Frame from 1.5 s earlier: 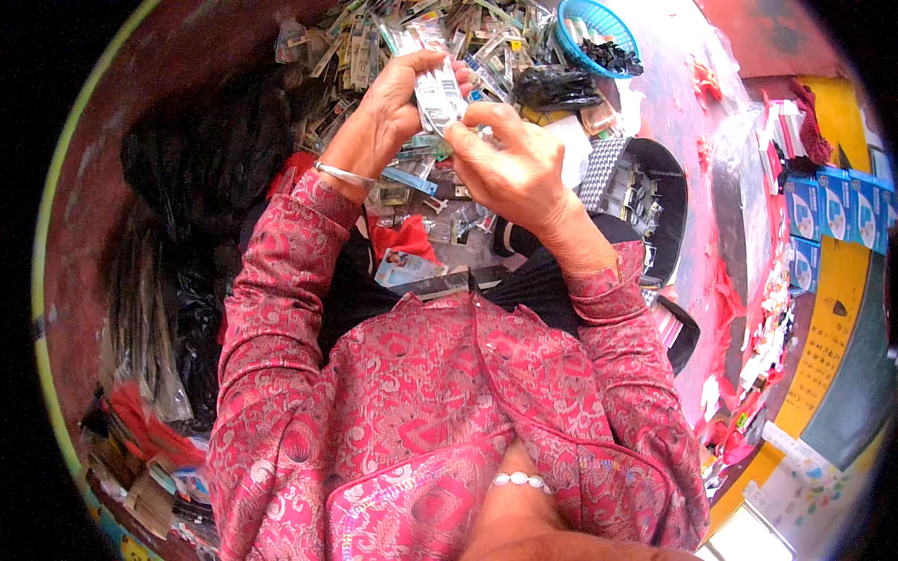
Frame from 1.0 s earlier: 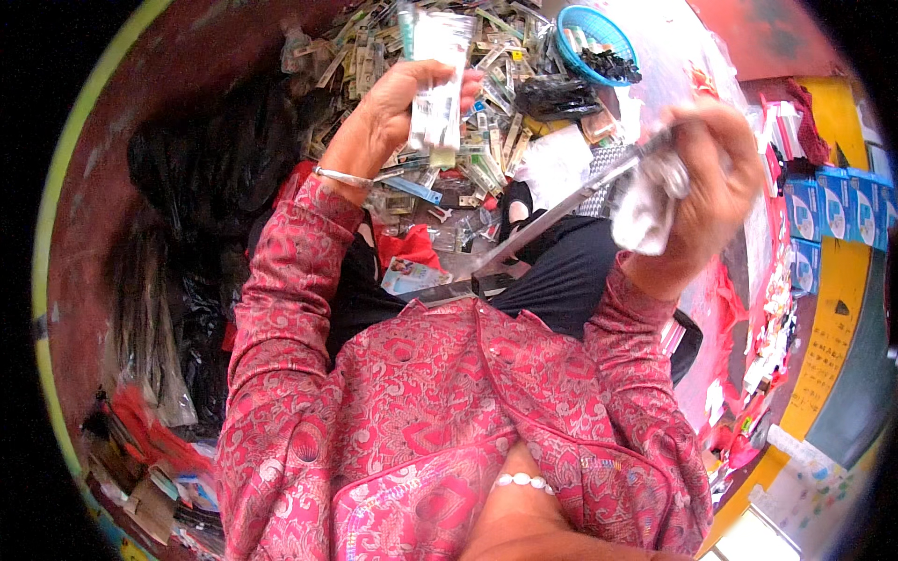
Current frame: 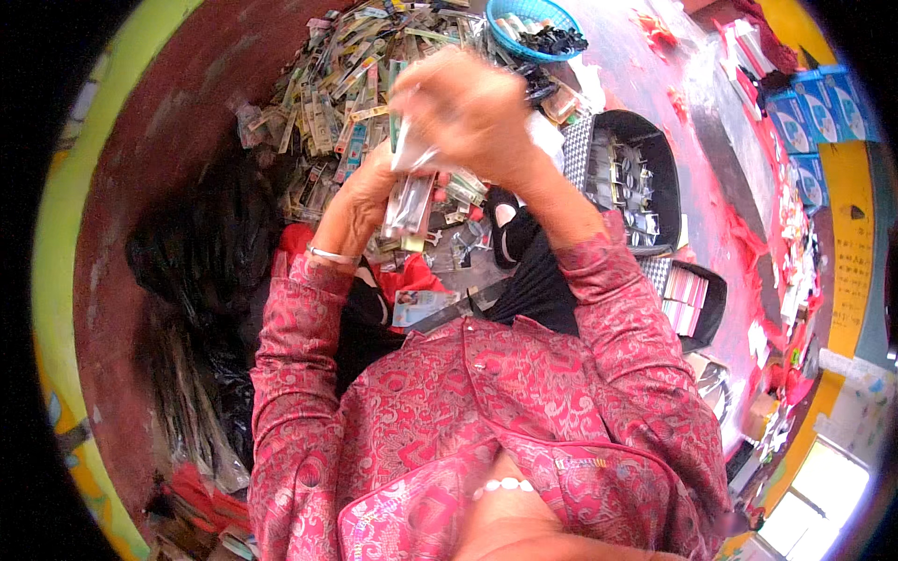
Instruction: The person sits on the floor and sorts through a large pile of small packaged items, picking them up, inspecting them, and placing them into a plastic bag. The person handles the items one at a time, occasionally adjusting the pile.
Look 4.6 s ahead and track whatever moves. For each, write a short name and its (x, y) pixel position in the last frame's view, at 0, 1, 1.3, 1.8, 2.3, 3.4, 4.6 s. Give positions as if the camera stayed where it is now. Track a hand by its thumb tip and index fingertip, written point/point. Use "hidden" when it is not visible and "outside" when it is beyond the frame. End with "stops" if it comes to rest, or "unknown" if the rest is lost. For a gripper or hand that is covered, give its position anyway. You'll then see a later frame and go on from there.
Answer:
bundle of pink, teal and white refill packets: (411, 182) (357, 113) (338, 121) (377, 115) (369, 127) (386, 130) (359, 141)
crumpled white wiping cloth: (417, 147) (368, 194) (455, 147) (434, 211) (440, 215) (452, 198) (438, 221)
left hand: (437, 164)/(447, 147) (371, 114)/(392, 100) (350, 106)/(355, 93) (379, 111)/(408, 102) (376, 112)/(398, 105) (390, 120)/(414, 109) (362, 110)/(371, 105)
right hand: (398, 107)/(414, 93) (389, 190)/(382, 176) (429, 112)/(447, 106) (406, 177)/(407, 182) (396, 172)/(392, 185) (419, 153)/(434, 166) (415, 184)/(413, 168)

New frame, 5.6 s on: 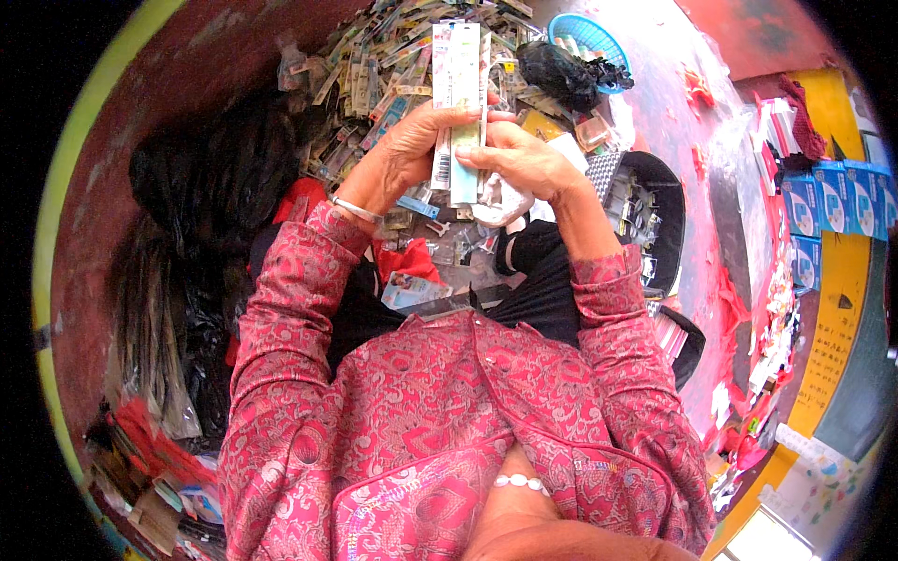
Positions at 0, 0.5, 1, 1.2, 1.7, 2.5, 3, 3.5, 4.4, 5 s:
bundle of pink, teal and white refill packets: (459, 112) (464, 198) (409, 103) (400, 114) (421, 136) (477, 157) (487, 158) (507, 115) (510, 136) (538, 162)
crumpled white wiping cloth: (501, 205) (471, 118) (650, 152) (634, 125) (526, 133) (532, 126) stops
clear plastic bag: (565, 171) (565, 171) (565, 171) (565, 171) (565, 171) (556, 175) (568, 167) (551, 148) (546, 160) (562, 178)
left hand: (480, 110)/(497, 100) (496, 170)/(502, 164) (426, 95)/(439, 90) (414, 96)/(428, 98) (436, 132)/(437, 131) (497, 169)/(486, 163) (503, 169)/(496, 163) (525, 126)/(516, 114) (521, 155)/(518, 144) (535, 184)/(536, 152)
right hand: (460, 158)/(450, 158) (474, 100)/(482, 94) (713, 83)/(685, 65) (672, 89)/(651, 73) (530, 132)/(536, 131) (569, 184)/(578, 168) (583, 170)/(582, 165) (586, 167)/(577, 162) (578, 161)/(574, 163) (539, 153)/(528, 159)

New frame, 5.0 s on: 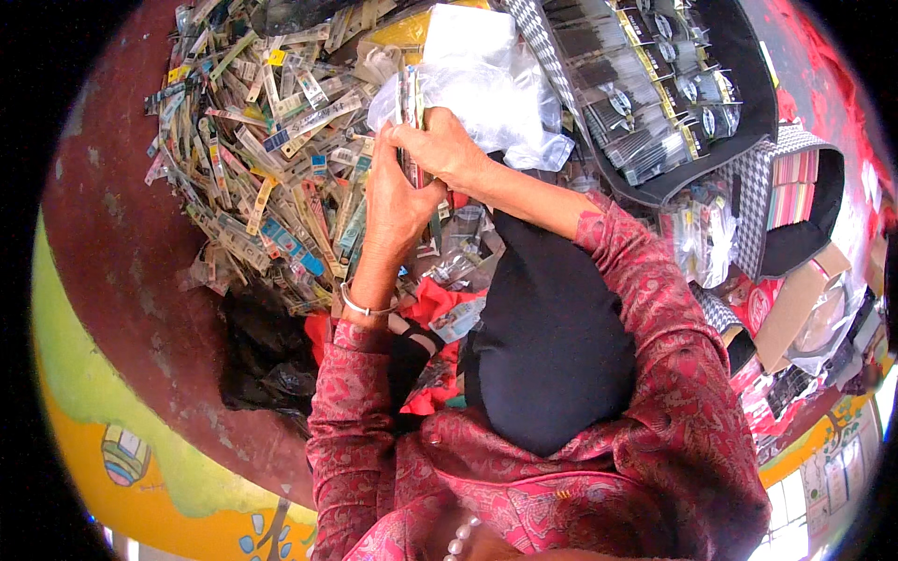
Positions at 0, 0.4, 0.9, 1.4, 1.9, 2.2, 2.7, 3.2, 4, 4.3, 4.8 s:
bundle of pink, teal and white refill packets: (414, 133) (469, 43) (417, 131) (420, 132) (493, 102) (484, 92) (481, 130) stops
crumpled white wiping cloth: (377, 62) (377, 62) (377, 62) (377, 62) (377, 62) (377, 62) (377, 62) (377, 62) (361, 64) (367, 3) (410, 31)
clear plastic bag: (470, 109) (470, 109) (454, 106) (474, 113) (483, 114) (486, 109) (468, 121) (440, 150) stops
left hand: (439, 172)/(397, 128) (381, 155)/(381, 138) (363, 144)/(375, 129) (373, 157)/(381, 135) (427, 146)/(419, 115) (437, 139)/(421, 100) (392, 192)/(394, 163) (370, 366)/(360, 337) (388, 353)/(379, 337) (389, 345)/(379, 324) (394, 349)/(382, 328)
right hand: (397, 131)/(401, 145) outside/(458, 1) (423, 148)/(419, 129) (438, 153)/(443, 138) (481, 125)/(501, 68) (481, 109)/(506, 78) (488, 131)/(494, 120) (394, 54)/(433, 39) (364, 58)/(359, 56) (370, 20)/outside (403, 36)/(428, 9)

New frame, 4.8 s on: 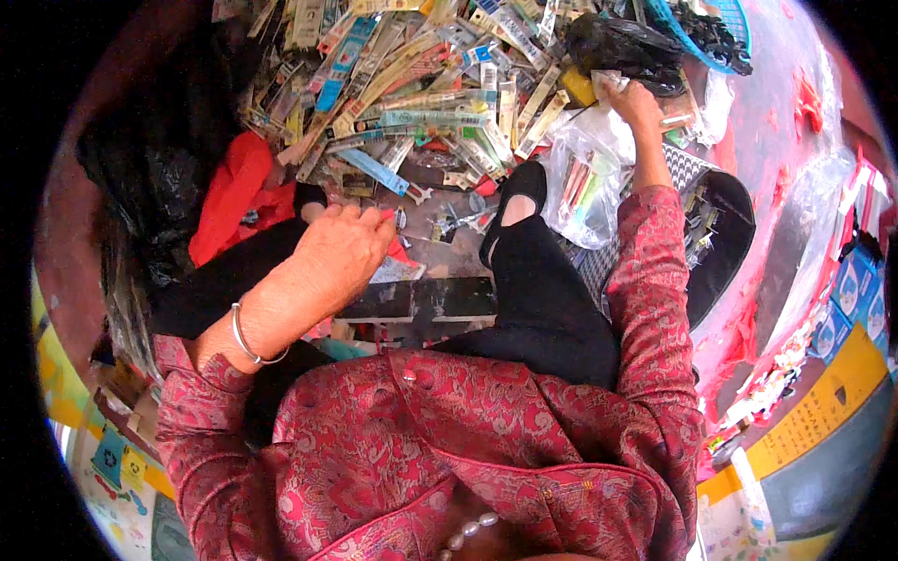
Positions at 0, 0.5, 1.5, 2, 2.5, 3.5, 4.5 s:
pair of teal and green-tabbed refill packets: (432, 118) (432, 118) (562, 29) (535, 63) (488, 68) (383, 137) (314, 177)
left hand: (369, 256)/(381, 227) (370, 250)/(377, 231) (374, 250)/(391, 215) (374, 256)/(393, 224) (400, 167)/(395, 122) (343, 128)/(337, 149) (299, 97)/(315, 125)
right hand: (606, 84)/(629, 93) (440, 116)/(441, 98) (550, 40)/(537, 48) (515, 55)/(494, 61) (469, 49)/(442, 44) (429, 125)/(399, 102) (481, 133)/(507, 137)

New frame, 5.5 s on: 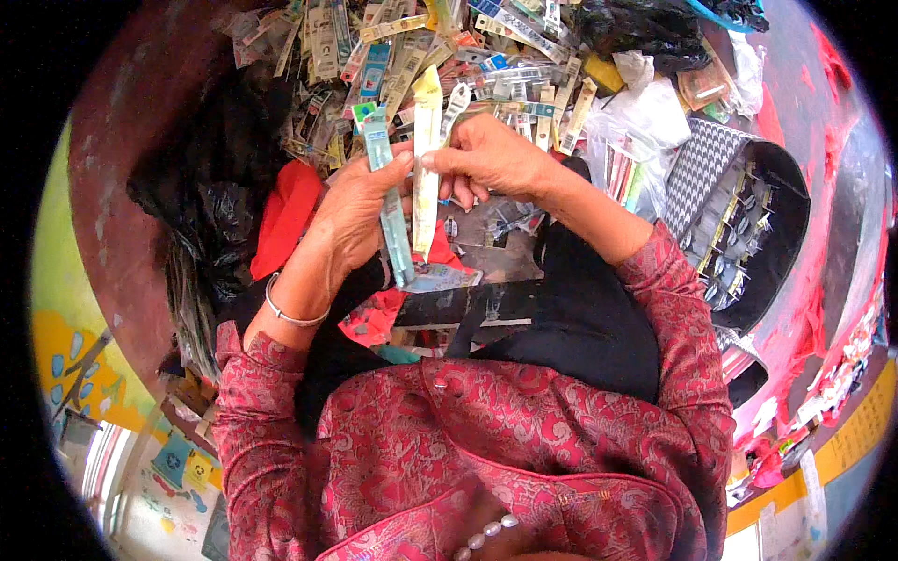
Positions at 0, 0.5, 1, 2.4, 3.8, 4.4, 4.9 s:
pair of teal and green-tabbed refill packets: (386, 194) (385, 189) (378, 199) (330, 176) (390, 194) (354, 205) (367, 212)
yellow refill packet: (425, 165) (428, 155) (407, 177) (428, 110) (405, 192) (357, 195) (366, 200)
pale green refill packet with white tab: (443, 147) (448, 174) (427, 137) (535, 110) (451, 188) (386, 187) (384, 193)
clear refill packet with white tab: hidden hidden hidden hidden (514, 113) (492, 116) (506, 89)
left hand: (409, 155)/(423, 150) (423, 164)/(423, 154) (415, 165)/(423, 152) (361, 138)/(362, 140) (420, 163)/(433, 180) (368, 142)/(391, 142) (373, 150)/(395, 154)
right hand: (426, 160)/(442, 185) (432, 140)/(439, 160) (446, 169)/(449, 150) (499, 82)/(520, 88) (412, 176)/(424, 166) (483, 118)/(509, 119) (516, 75)/(508, 85)

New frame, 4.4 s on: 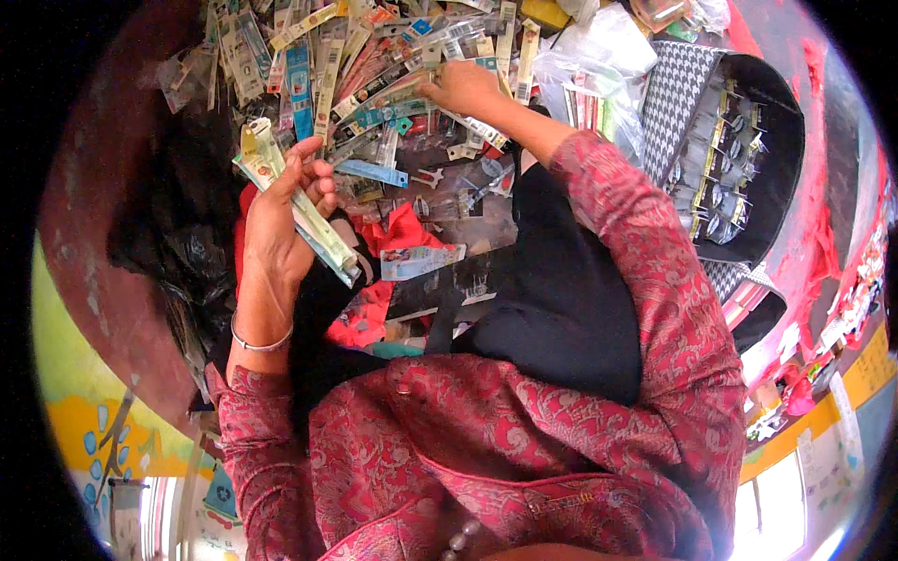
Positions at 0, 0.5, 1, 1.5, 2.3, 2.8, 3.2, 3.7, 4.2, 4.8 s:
pair of teal and green-tabbed refill packets: (297, 219) (312, 222) (297, 205) (279, 192) (294, 212) (289, 204) (364, 172) (234, 199) (226, 222) (236, 212)
yellow refill packet: (297, 208) (307, 210) (302, 201) (285, 189) (297, 207) (293, 201) (370, 172) (240, 195) (228, 216) (241, 207)
pale green refill packet with white tab: (302, 201) (311, 205) (306, 192) (292, 181) (303, 202) (297, 196) (372, 169) (243, 191) (231, 213) (243, 204)
clear refill packet with white tab: (428, 84) (421, 53) (358, 97) (390, 140) hidden hidden hidden hidden hidden hidden
white refill packet with black print: (481, 129) (481, 129) (481, 129) (481, 129) (457, 111) (426, 102) (381, 168) (241, 180) (218, 196) (233, 188)
light blue refill packet: (373, 173) (373, 173) (373, 173) (373, 173) (373, 173) (373, 173) (373, 173) (373, 173) (333, 156) (387, 118)
left hand: (293, 152)/(319, 143) (301, 158)/(326, 154) (328, 156)/(329, 162) (295, 136)/(329, 137) (292, 149)/(320, 145) (297, 151)/(317, 143) (373, 202)/(377, 193) (249, 149)/(271, 137) (229, 166)/(238, 152) (240, 162)/(248, 149)
right hand: (423, 88)/(454, 82) (436, 35)/(433, 48) (367, 77)/(366, 93) (364, 73)/(367, 77) (475, 125)/(484, 125) (425, 119)/(424, 141) (396, 232)/(386, 222) (430, 100)/(433, 89) (394, 152)/(385, 145) (410, 79)/(403, 70)

